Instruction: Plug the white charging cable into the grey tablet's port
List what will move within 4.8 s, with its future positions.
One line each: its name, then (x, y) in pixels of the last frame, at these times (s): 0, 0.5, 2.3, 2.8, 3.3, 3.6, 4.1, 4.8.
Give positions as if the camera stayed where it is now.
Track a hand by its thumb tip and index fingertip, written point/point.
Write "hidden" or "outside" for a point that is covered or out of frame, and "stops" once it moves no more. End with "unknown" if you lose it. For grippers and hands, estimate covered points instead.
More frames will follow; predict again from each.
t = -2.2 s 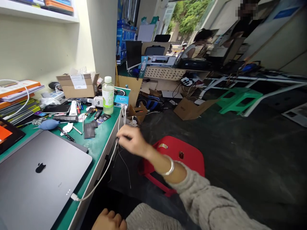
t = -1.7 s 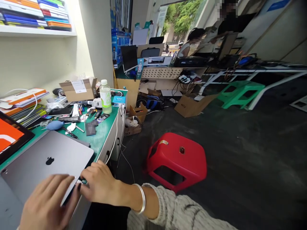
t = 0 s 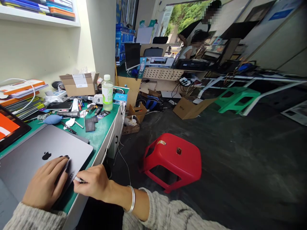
white charging cable: (109, 143) (110, 144) (124, 141) (119, 148) (117, 145) stops
right hand: (79, 179)/(84, 183) (80, 178)/(85, 183) (120, 162)/(113, 165) (106, 175)/(100, 176) (89, 176)/(90, 183) (89, 174)/(90, 182) (86, 174)/(89, 182) (95, 176)/(96, 169)

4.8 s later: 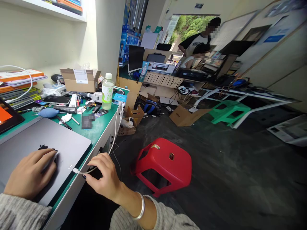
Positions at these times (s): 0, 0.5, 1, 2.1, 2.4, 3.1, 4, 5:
right hand: (86, 173)/(88, 166) (76, 173)/(80, 159) stops

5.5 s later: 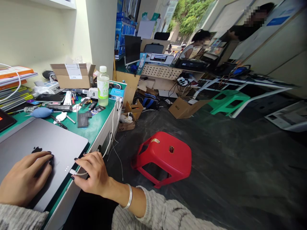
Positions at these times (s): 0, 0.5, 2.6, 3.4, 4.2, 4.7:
white charging cable: (109, 144) (110, 144) (118, 124) stops
white charging cable: (118, 124) (118, 124) (124, 128) (125, 137) (129, 135) (124, 138)
right hand: (73, 176)/(76, 162) (73, 175)/(76, 162) (123, 129)/(123, 131) (125, 146)/(124, 150) (124, 138)/(126, 137) (128, 165)/(128, 166)

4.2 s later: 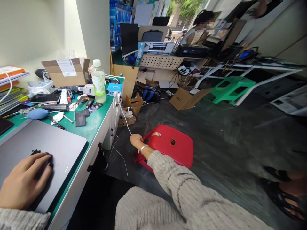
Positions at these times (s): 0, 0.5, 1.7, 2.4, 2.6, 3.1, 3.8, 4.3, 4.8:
white charging cable: (130, 131) (124, 135) (106, 147) (105, 148) (106, 146) (106, 147) (104, 147) (105, 142) (103, 142)
left hand: (50, 168)/(50, 157) (50, 167)/(52, 156) (50, 169)/(53, 161) (51, 168)/(53, 160) (50, 169)/(52, 160) (51, 167)/(53, 159) (56, 169)/(57, 160) (53, 170)/(55, 159) (53, 170)/(54, 159)
right hand: (125, 134)/(126, 133) (130, 161)/(129, 161) (87, 176)/(88, 177) (79, 176)/(86, 179) (81, 176)/(88, 179) (80, 175)/(86, 178) (76, 175)/(84, 178) (72, 179)/(77, 169) (69, 180)/(78, 170)

